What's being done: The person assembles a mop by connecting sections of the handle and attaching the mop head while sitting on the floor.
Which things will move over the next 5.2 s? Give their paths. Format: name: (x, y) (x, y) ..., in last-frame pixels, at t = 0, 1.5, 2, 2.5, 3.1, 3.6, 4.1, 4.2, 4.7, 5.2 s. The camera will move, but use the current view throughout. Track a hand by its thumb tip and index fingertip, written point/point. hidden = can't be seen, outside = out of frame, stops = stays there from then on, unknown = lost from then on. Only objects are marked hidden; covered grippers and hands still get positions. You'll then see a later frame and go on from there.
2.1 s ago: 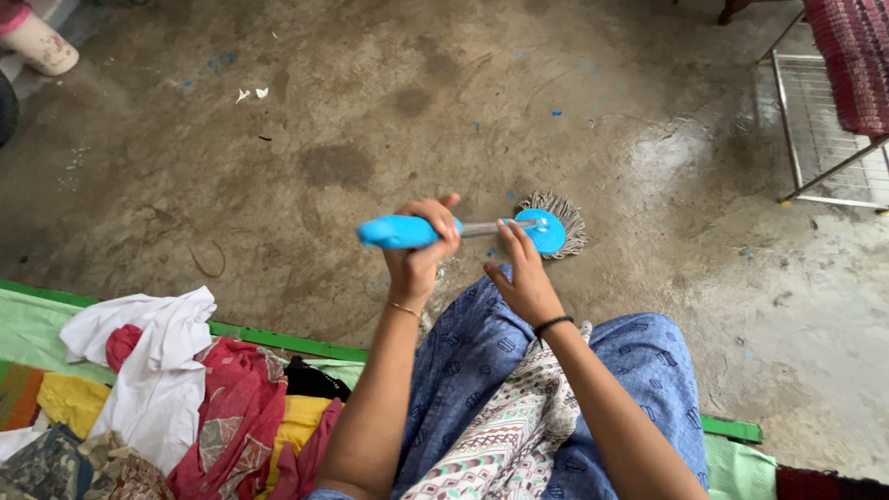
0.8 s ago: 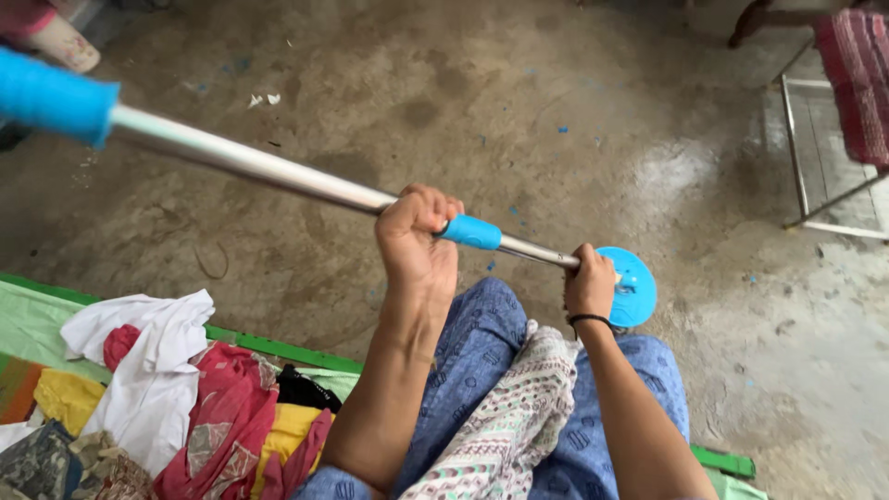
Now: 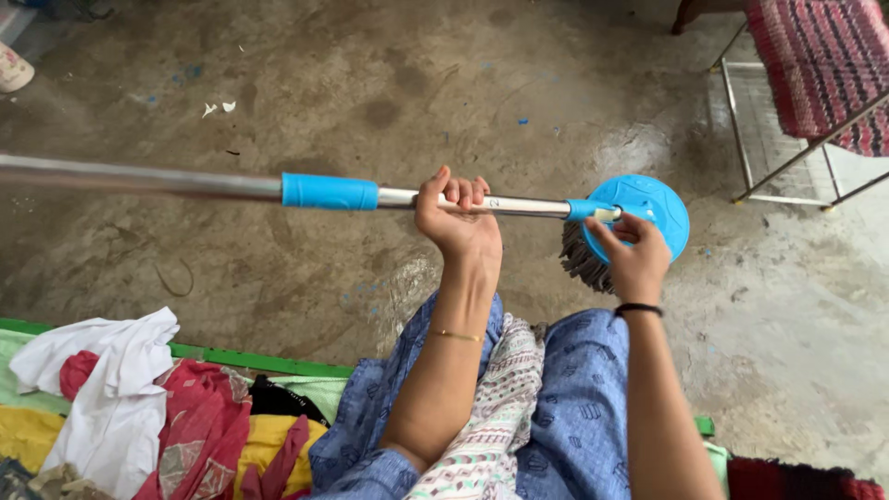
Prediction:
blue spin mop with steel handle: (331, 192) (357, 73) (374, 48) (378, 32) (199, 15) (334, 90) (302, 161) (355, 199) (441, 226) (413, 273)
left hand: (439, 169)/(440, 200) (459, 117)/(450, 137) (515, 147)/(507, 177) (518, 129)/(509, 163) (448, 108)/(441, 151) (484, 168)/(472, 191) (458, 176)/(457, 193) (468, 194)/(471, 206) (497, 206)/(489, 223) (456, 235)/(452, 258)
right hand: (591, 223)/(620, 217) (565, 222)/(555, 224) (570, 227)/(558, 226) (546, 251)/(559, 227) (572, 244)/(582, 223) (534, 233)/(529, 229) (525, 223)/(526, 221) (516, 235)/(520, 228) (524, 267)/(538, 249) (529, 272)/(550, 264)

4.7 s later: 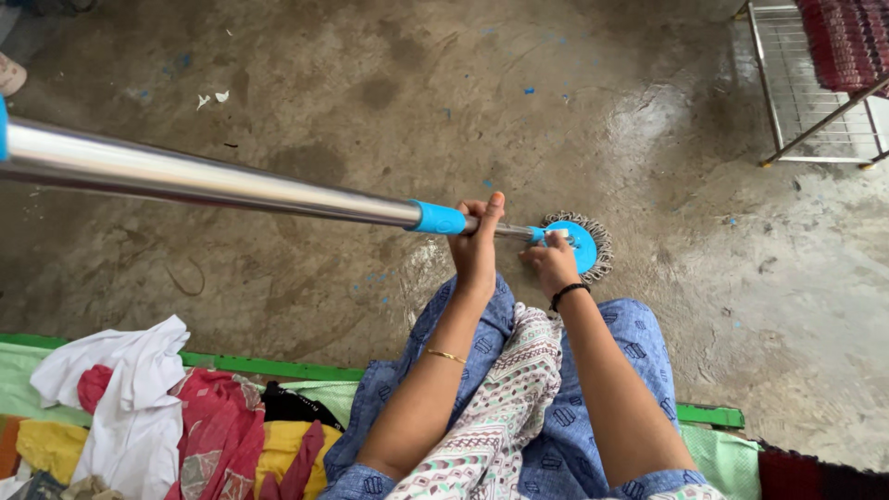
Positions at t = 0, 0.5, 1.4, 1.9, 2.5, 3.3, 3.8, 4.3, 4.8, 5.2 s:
blue spin mop with steel handle: (438, 218) (411, 271) (426, 284) (424, 264) (551, 250) (637, 233) (677, 214) (608, 116) (604, 171) (626, 188)
left hand: (495, 198)/(487, 216) (451, 236)/(450, 259) (475, 252)/(456, 269) (144, 350)/(183, 353) (553, 332)/(523, 337) (679, 263)/(654, 267) (732, 298)/(740, 254) (586, 266)/(587, 213) (591, 298)/(620, 262) (707, 329)/(709, 303)
right hand: (529, 252)/(542, 231) (534, 256)/(556, 246) (513, 275)/(536, 264) (472, 254)/(468, 246) (535, 248)/(526, 217) (665, 408)/(668, 411) (808, 373)/(811, 367) (615, 237)/(633, 204) (604, 311)/(626, 265) (707, 380)/(699, 307)

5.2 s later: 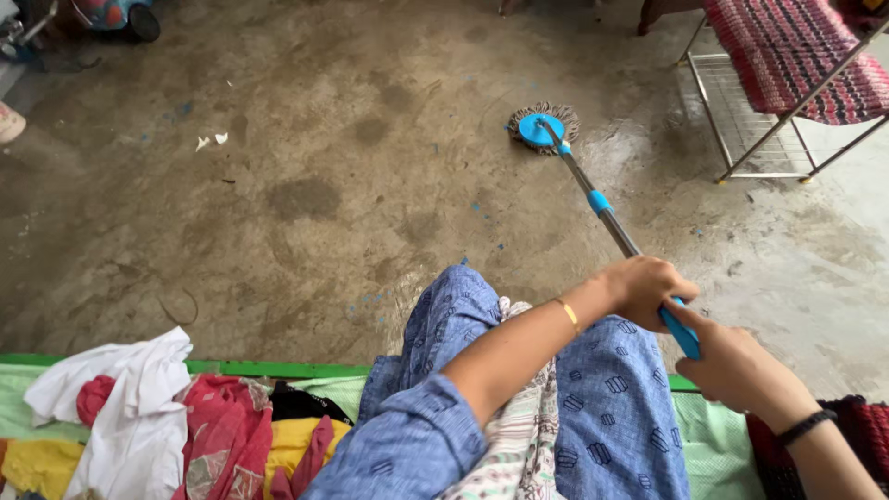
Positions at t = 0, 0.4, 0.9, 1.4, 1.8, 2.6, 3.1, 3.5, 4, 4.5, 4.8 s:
blue spin mop with steel handle: (599, 203) (575, 202) (545, 202) (418, 228) (358, 246) (295, 229) (284, 224) (330, 231) (408, 256) (303, 244) (248, 256)
left hand: (673, 323)/(673, 301) (620, 312)/(627, 302) (608, 316)/(610, 307) (530, 302)/(529, 293) (483, 293)/(477, 293) (407, 286)/(397, 285) (384, 280)/(379, 282) (470, 249)/(468, 241) (493, 270)/(487, 265) (385, 264)/(381, 259) (336, 270)/(334, 269)
right hand: (675, 362)/(665, 301) (617, 347)/(624, 314) (615, 347)/(610, 308) (551, 335)/(537, 301) (491, 330)/(482, 283) (408, 314)/(405, 288) (392, 309)/(380, 283) (512, 274)/(493, 242) (594, 297)/(591, 270) (470, 292)/(466, 269) (404, 290)/(406, 268)

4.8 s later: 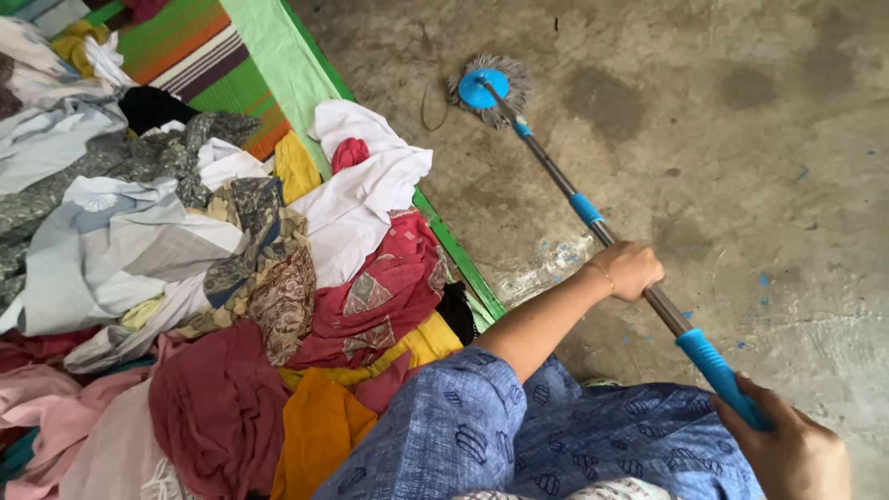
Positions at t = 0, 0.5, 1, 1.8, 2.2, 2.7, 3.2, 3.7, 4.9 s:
blue spin mop with steel handle: (585, 210) (608, 302) (696, 413) (518, 267) (539, 287) (686, 370) outside (823, 336) outside
left hand: (641, 287)/(641, 283) (708, 406)/(705, 388) outside (559, 316)/(567, 312) (594, 339)/(598, 333) (797, 469)/(806, 461) outside (780, 387)/(813, 380) (874, 422)/outside
right hand: (719, 402)/(746, 384) outside outside (640, 442)/(624, 395) (704, 489)/(689, 435) outside outside outside outside

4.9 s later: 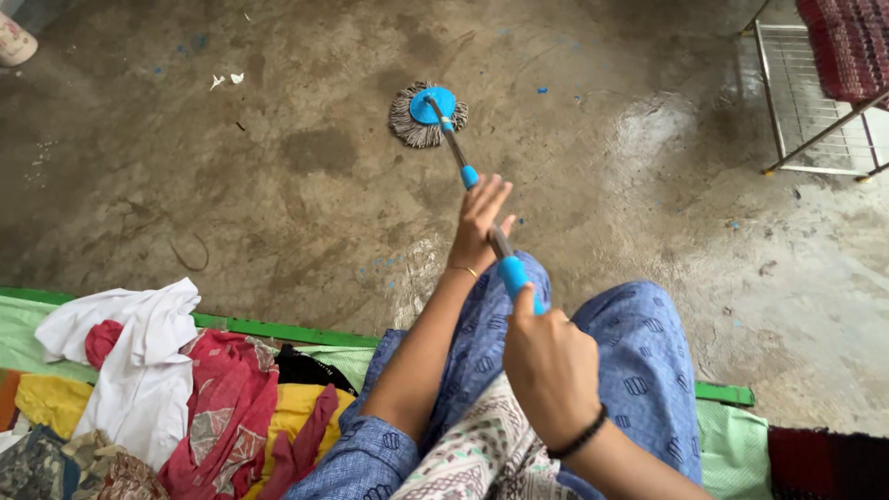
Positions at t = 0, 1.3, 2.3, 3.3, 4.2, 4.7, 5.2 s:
blue spin mop with steel handle: (469, 176) (529, 170) (748, 222) (666, 138) (581, 202) (485, 197) (551, 185)
left hand: (510, 219)/(504, 183) (563, 247)/(573, 193) (798, 318)/(799, 271) (641, 285)/(671, 241) (480, 280)/(476, 273) (190, 334)/(199, 319) (321, 255)/(309, 266)
right hand: (524, 316)/(534, 291) (636, 268)/(659, 245) (852, 419)/outside (656, 278)/(667, 249) (579, 275)/(589, 208) (448, 224)/(450, 216) (512, 211)/(519, 203)

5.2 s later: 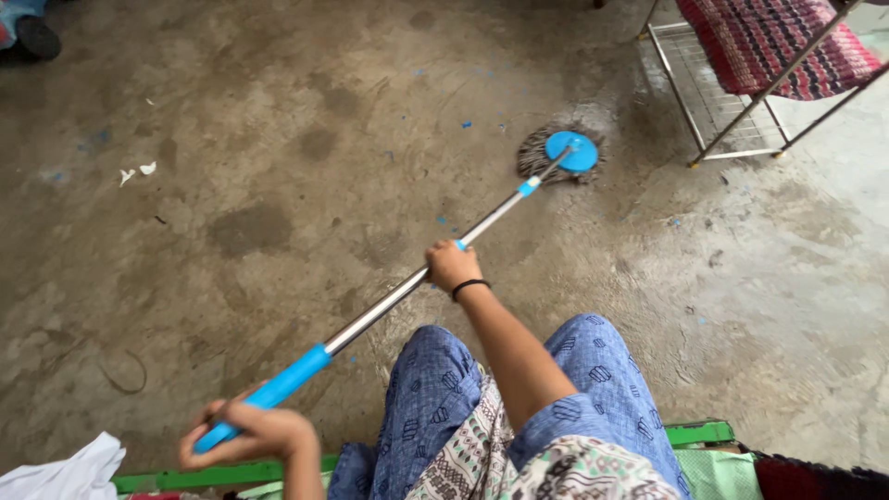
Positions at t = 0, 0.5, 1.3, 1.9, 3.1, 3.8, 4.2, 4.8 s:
blue spin mop with steel handle: (453, 249) (545, 284) (684, 354) (812, 259) (557, 349) (759, 281) (757, 274) (574, 312)
left hand: (211, 409)/(198, 427) (288, 371)/(264, 386) (458, 434)/(414, 460) (681, 355)/(661, 336) (241, 440)/(228, 415) (618, 387)/(627, 354) (604, 370)/(619, 340) (340, 462)/(339, 421)
right hand: (428, 274)/(432, 264) (508, 300)/(517, 293) (592, 340)/(613, 351) (730, 265)/(751, 276) (479, 355)/(484, 354) (678, 304)/(696, 300) (659, 287)/(688, 290) (478, 321)/(503, 318)

